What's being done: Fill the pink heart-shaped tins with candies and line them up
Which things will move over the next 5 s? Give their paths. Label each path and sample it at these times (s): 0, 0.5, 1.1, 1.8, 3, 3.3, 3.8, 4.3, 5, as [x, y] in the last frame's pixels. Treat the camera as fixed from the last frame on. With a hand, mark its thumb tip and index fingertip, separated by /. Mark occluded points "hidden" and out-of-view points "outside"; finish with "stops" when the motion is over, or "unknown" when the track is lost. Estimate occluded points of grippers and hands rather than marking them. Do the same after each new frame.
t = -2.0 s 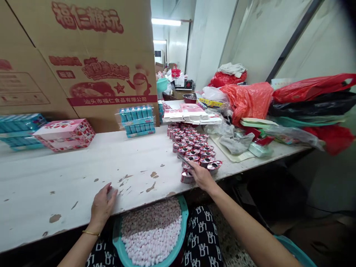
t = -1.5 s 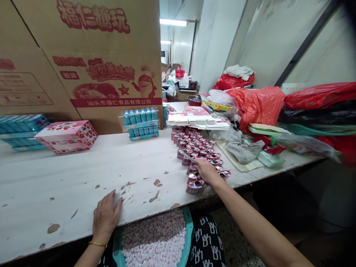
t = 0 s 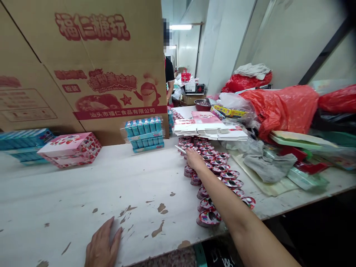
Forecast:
long metal scoop: [180, 150] [175, 145] [179, 139] [206, 236] [251, 214] [285, 200] [277, 193] [228, 229] [230, 176]
pink heart-shaped tin: [209, 218] [209, 218] [209, 218] [213, 226] [252, 220] [280, 210] [263, 191] stops
right hand: [186, 157]/[185, 153] [179, 149]/[178, 145] [186, 145]/[188, 143] [229, 240]/[220, 235] [276, 231]/[263, 223] [299, 218]/[291, 211] [279, 205]/[272, 193] [250, 241]/[235, 228] [237, 191]/[231, 179]

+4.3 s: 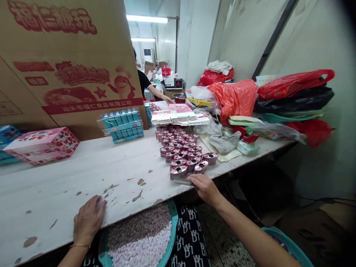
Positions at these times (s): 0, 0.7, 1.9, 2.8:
long metal scoop: [182, 181] [188, 149] [180, 142] [172, 130]
right hand: [195, 184]/[187, 179] [192, 158]/[189, 151] [185, 146]/[185, 146] [175, 134]/[174, 132]

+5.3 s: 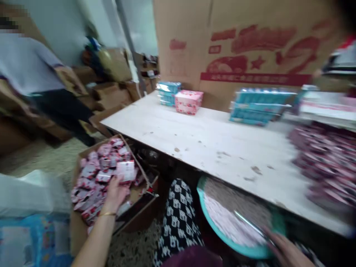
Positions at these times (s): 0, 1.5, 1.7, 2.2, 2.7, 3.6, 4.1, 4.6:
long metal scoop: [251, 226] [248, 206] [260, 221] [243, 211] [248, 211] [244, 173] hidden hidden
pink heart-shaped tin: [126, 171] [216, 199] [210, 193] [205, 190] [216, 198] [242, 183] [277, 167] [277, 167]
left hand: [125, 175]/[127, 171] [227, 207]/[232, 198] [223, 202]/[219, 190] [219, 198]/[215, 187] [225, 207]/[228, 196] [198, 187]/[191, 172] [136, 185]/[136, 172] [133, 182]/[132, 172]
right hand: [267, 236]/[260, 229] [272, 219]/[265, 217] [276, 231]/[267, 225] [260, 224]/[254, 214] [267, 223]/[260, 216] [268, 190]/[256, 176] unknown

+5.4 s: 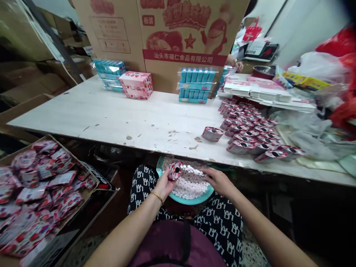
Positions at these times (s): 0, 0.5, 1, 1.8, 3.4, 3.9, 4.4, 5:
long metal scoop: [192, 173] [187, 165] [185, 166] [183, 167] [185, 151] [189, 166] [192, 178] [191, 172]
pink heart-shaped tin: [174, 171] [176, 171] [161, 169] [173, 171] [196, 159] [214, 140] stops
pink heart-shaped tin: hidden hidden hidden hidden hidden [86, 181] [121, 177] [168, 171]
left hand: [169, 167]/[171, 167] [172, 168]/[174, 168] [159, 169]/[160, 166] [169, 169]/[170, 168] [158, 166]/[162, 165] [86, 188]/[84, 175] unknown
right hand: [203, 177]/[199, 171] [196, 170]/[193, 172] unknown

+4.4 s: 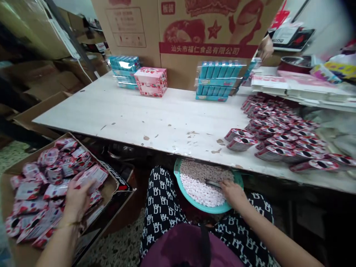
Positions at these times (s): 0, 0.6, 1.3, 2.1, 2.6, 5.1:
long metal scoop: [213, 183] [214, 178] [216, 172] [208, 174] [215, 177] [223, 187]
pink heart-shaped tin: [143, 178] [186, 175] [194, 175] [185, 173] [190, 175] [250, 151]
right hand: [224, 189]/[218, 185] [224, 184]/[219, 178] [229, 179]/[226, 180] [221, 181]/[216, 175] [227, 180]/[223, 179] [236, 193]/[230, 189]

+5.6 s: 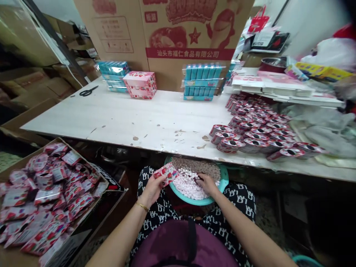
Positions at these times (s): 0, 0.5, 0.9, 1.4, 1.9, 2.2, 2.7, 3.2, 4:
long metal scoop: [195, 178] [200, 170] [196, 166] [193, 174] [195, 169] [197, 170] [202, 163] [210, 159] [227, 141]
pink heart-shaped tin: [166, 174] [183, 172] [182, 171] [168, 170] [181, 170] [181, 171] [184, 170] [209, 166] [232, 149]
left hand: [168, 175]/[167, 169] [180, 168]/[181, 168] [179, 168]/[179, 168] [165, 170]/[166, 167] [179, 169]/[179, 168] [179, 170]/[178, 168] [181, 172]/[183, 169] [207, 166]/[209, 164] [229, 151]/[225, 124]
right hand: [199, 180]/[196, 176] [214, 176]/[208, 171] [208, 171]/[205, 172] [195, 178]/[191, 172] [206, 172]/[202, 169] [209, 172]/[204, 171] [214, 173]/[210, 167] [226, 167]/[217, 156] [239, 153]/[237, 142]

